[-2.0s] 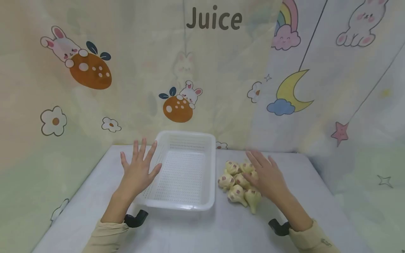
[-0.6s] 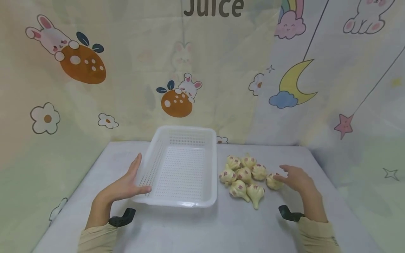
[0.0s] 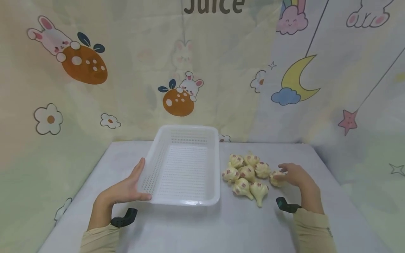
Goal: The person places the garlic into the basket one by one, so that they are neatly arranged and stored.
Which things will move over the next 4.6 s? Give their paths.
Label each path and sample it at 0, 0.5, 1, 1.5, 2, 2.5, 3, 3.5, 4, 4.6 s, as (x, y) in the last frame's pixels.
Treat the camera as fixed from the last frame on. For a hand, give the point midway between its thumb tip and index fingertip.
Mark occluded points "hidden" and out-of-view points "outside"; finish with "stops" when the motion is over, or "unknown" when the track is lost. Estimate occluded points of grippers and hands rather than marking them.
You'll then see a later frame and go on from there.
left hand: (148, 178) (149, 178) (151, 178) (148, 180) (147, 179) (145, 172) stops

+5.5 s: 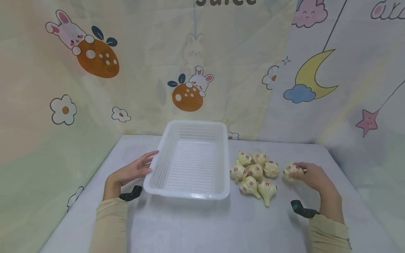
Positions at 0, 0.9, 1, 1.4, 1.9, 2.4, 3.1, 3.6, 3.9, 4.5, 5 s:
garlic bulb with purple marks: (292, 172) (293, 170) (293, 169) (292, 169) (289, 162) (278, 154) (257, 149) (241, 144) (232, 141) (215, 132) (206, 127)
right hand: (295, 171) (297, 167) (296, 167) (295, 167) (292, 162) (282, 154) (260, 148) (243, 143) (233, 140) (217, 131) (207, 127)

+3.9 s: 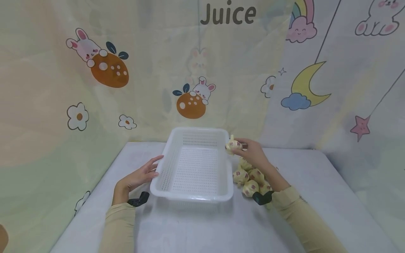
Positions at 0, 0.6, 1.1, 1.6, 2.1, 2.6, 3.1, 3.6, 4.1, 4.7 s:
garlic bulb with purple marks: (234, 146) (217, 137) (208, 133) (203, 136) (195, 137) (192, 141) (188, 145) (185, 147) stops
right hand: (235, 145) (219, 136) (210, 133) (205, 135) (197, 137) (194, 141) (191, 146) (188, 148) stops

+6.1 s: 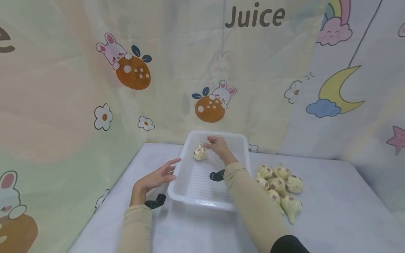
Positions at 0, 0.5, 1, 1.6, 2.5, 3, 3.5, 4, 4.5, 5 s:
right hand: (206, 142) (204, 136) (202, 135) (206, 135) (210, 140) (216, 142) (227, 144) (243, 149) (267, 158) (287, 165)

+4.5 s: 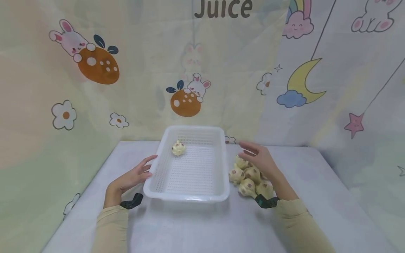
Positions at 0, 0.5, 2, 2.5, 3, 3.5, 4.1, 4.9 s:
garlic bulb with purple marks: (268, 171) (268, 171) (268, 171) (268, 171) (268, 171) (268, 171) (271, 169) (268, 163)
right hand: (241, 149) (260, 154) (274, 168) (271, 170) (271, 170) (272, 170) (275, 169) (274, 164)

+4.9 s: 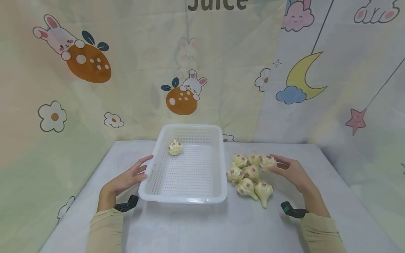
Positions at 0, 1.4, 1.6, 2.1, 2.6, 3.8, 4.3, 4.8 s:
garlic bulb with purple marks: (267, 162) (242, 161) (238, 163) (229, 166) (224, 167) (213, 163) (207, 158) (205, 150)
right hand: (273, 162) (247, 161) (242, 162) (234, 166) (228, 168) (214, 163) (208, 158) (206, 149)

